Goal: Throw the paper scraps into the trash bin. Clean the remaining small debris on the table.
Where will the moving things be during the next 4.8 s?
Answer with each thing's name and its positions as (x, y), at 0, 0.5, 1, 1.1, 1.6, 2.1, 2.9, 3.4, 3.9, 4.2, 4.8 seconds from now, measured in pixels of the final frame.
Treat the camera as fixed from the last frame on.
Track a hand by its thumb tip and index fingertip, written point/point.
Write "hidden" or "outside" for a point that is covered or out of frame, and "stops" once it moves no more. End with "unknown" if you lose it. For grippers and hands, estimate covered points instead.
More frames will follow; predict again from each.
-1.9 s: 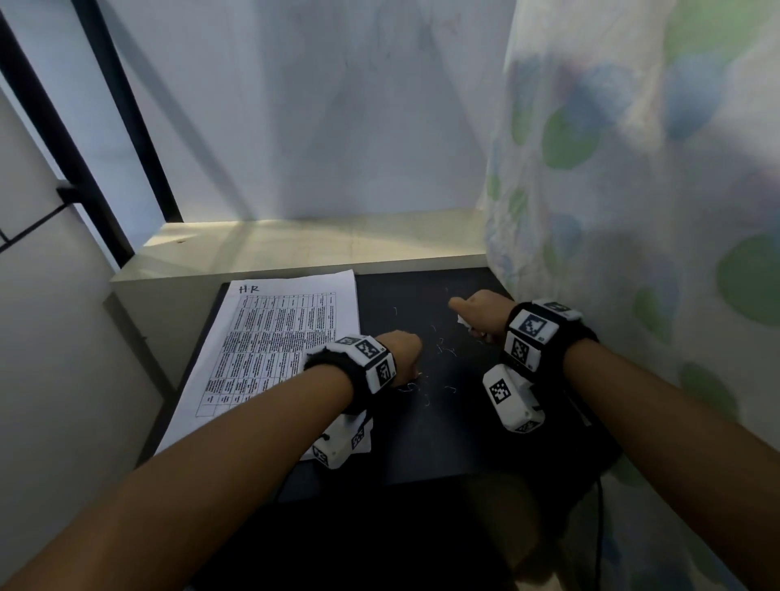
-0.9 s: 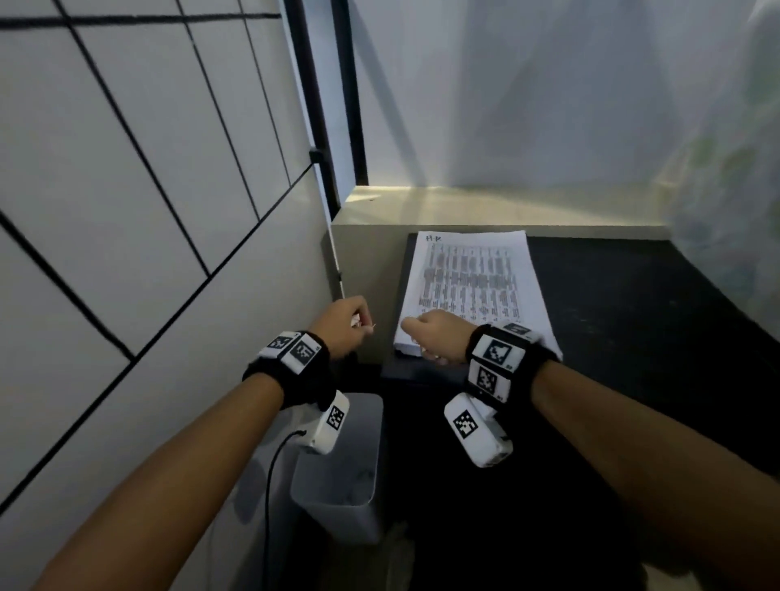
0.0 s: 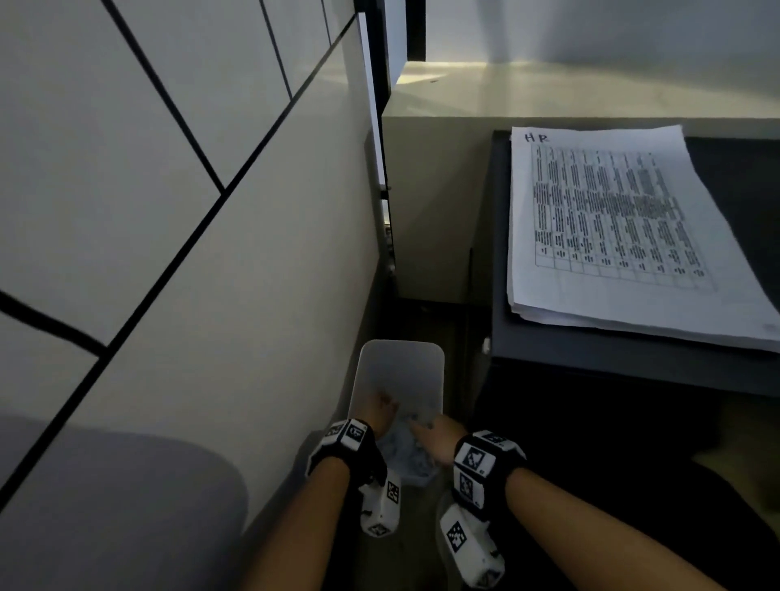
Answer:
left hand: (394, 399)/(390, 403) (392, 455)/(387, 458) (421, 479)/(402, 482) (415, 482)/(403, 482) (451, 319)/(449, 310) outside outside outside/(756, 184) outside outside outside
right hand: (411, 421)/(414, 434) (406, 418)/(404, 422) (408, 409)/(410, 390) (401, 411)/(402, 382) (678, 367)/(629, 338) outside outside outside outside outside outside

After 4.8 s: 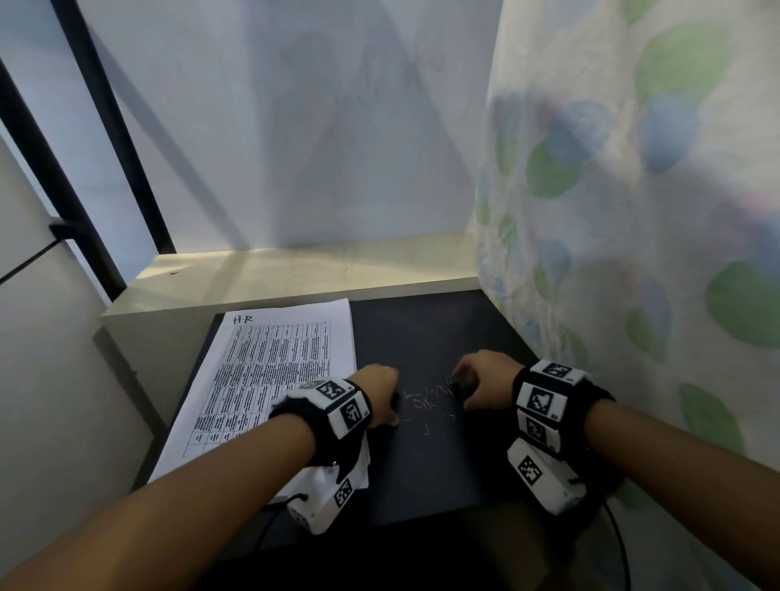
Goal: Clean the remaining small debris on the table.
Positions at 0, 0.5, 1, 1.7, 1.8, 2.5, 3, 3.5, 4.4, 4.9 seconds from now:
bunch of tiny staple-like debris: (427, 400) (427, 400) (421, 406) (423, 410) (423, 410) (421, 407) (418, 411) (430, 402) (461, 371) (468, 373)
left hand: (399, 415)/(390, 388) (381, 402)/(378, 382) (409, 426)/(396, 397) (396, 411)/(396, 402) (372, 399)/(374, 389) (432, 434)/(403, 407) (418, 426)/(400, 402) (418, 426)/(400, 405) (441, 410)/(435, 393) (441, 383)/(434, 373)
right hand: (464, 402)/(454, 375) (454, 408)/(448, 377) (439, 406)/(425, 385) (441, 416)/(429, 386) (445, 425)/(436, 389) (427, 423)/(412, 391) (424, 411)/(421, 407) (428, 390)/(431, 400) (460, 370)/(465, 379) (465, 370)/(470, 381)

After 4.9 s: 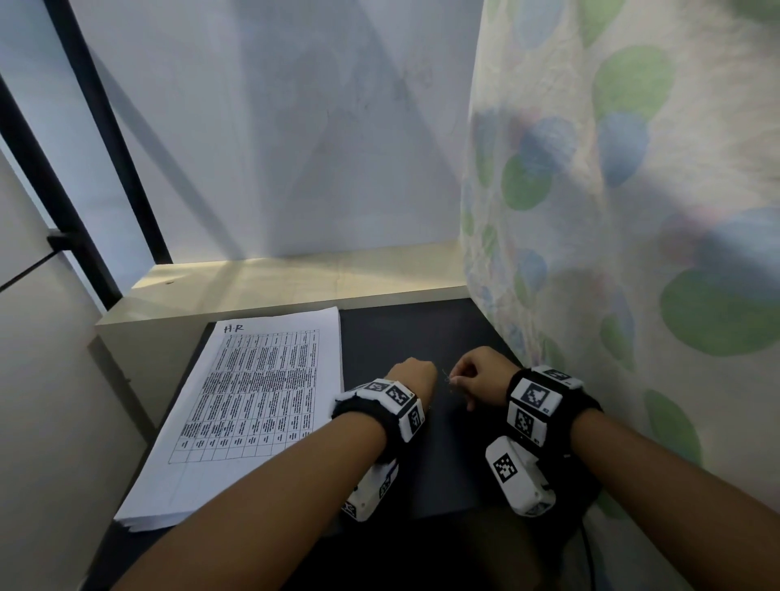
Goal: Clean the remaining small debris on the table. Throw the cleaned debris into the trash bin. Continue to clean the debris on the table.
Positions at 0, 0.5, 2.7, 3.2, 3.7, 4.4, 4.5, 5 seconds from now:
left hand: (423, 391)/(418, 380) (407, 385)/(397, 382) outside outside outside (236, 444)/(255, 410) (322, 457)/(337, 416) (392, 458)/(389, 447)
right hand: (448, 377)/(451, 388) (455, 374)/(458, 385) outside outside outside (371, 468)/(361, 435) (424, 457)/(422, 419) (454, 445)/(462, 407)

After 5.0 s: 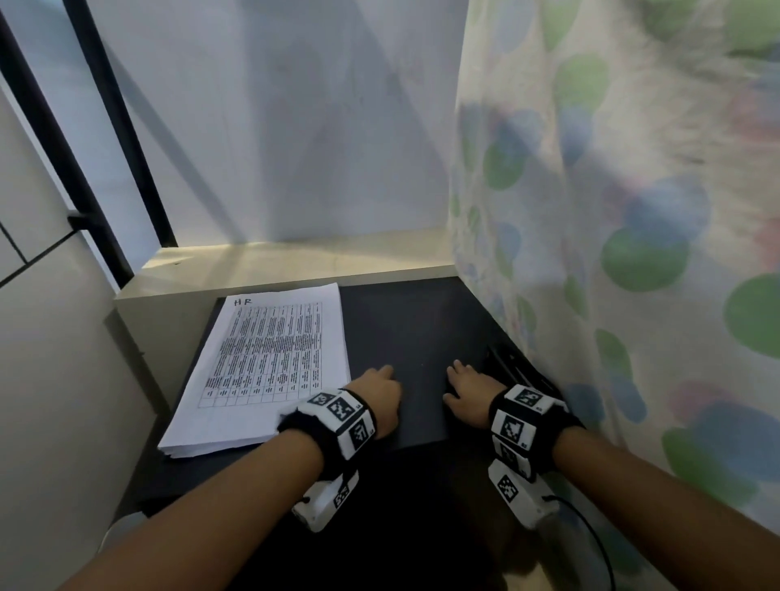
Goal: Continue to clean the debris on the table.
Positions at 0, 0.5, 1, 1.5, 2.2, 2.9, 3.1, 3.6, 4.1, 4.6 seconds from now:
left hand: (390, 403)/(387, 397) (389, 424)/(399, 393) (387, 385)/(386, 374) (396, 392)/(386, 374) (268, 348)/(266, 359) (125, 496)/(123, 512) (136, 491)/(139, 500) (122, 484)/(118, 508) (93, 505)/(93, 522) (336, 350)/(335, 355)
right hand: (443, 391)/(450, 363) (410, 395)/(403, 369) (430, 371)/(431, 363) (423, 386)/(422, 378) (425, 368)/(422, 364) (417, 380)/(417, 379) (422, 378)/(421, 382) (397, 354)/(395, 354) (368, 379)/(366, 375) (427, 384)/(428, 380)

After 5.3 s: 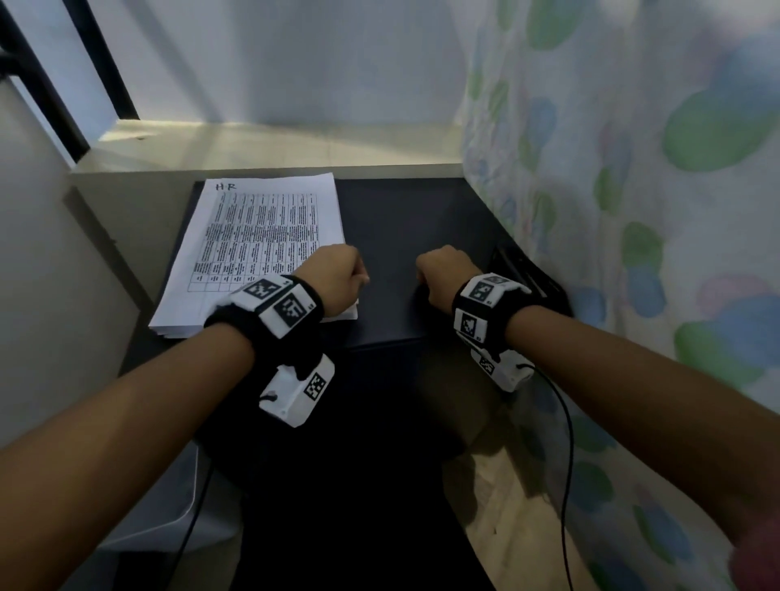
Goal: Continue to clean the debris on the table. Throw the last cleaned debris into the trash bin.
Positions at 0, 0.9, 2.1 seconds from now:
left hand: (366, 269)/(362, 276) (127, 317)/(133, 325) (118, 470)/(106, 484)
right hand: (432, 283)/(425, 278) (246, 296)/(245, 294) (132, 465)/(145, 472)

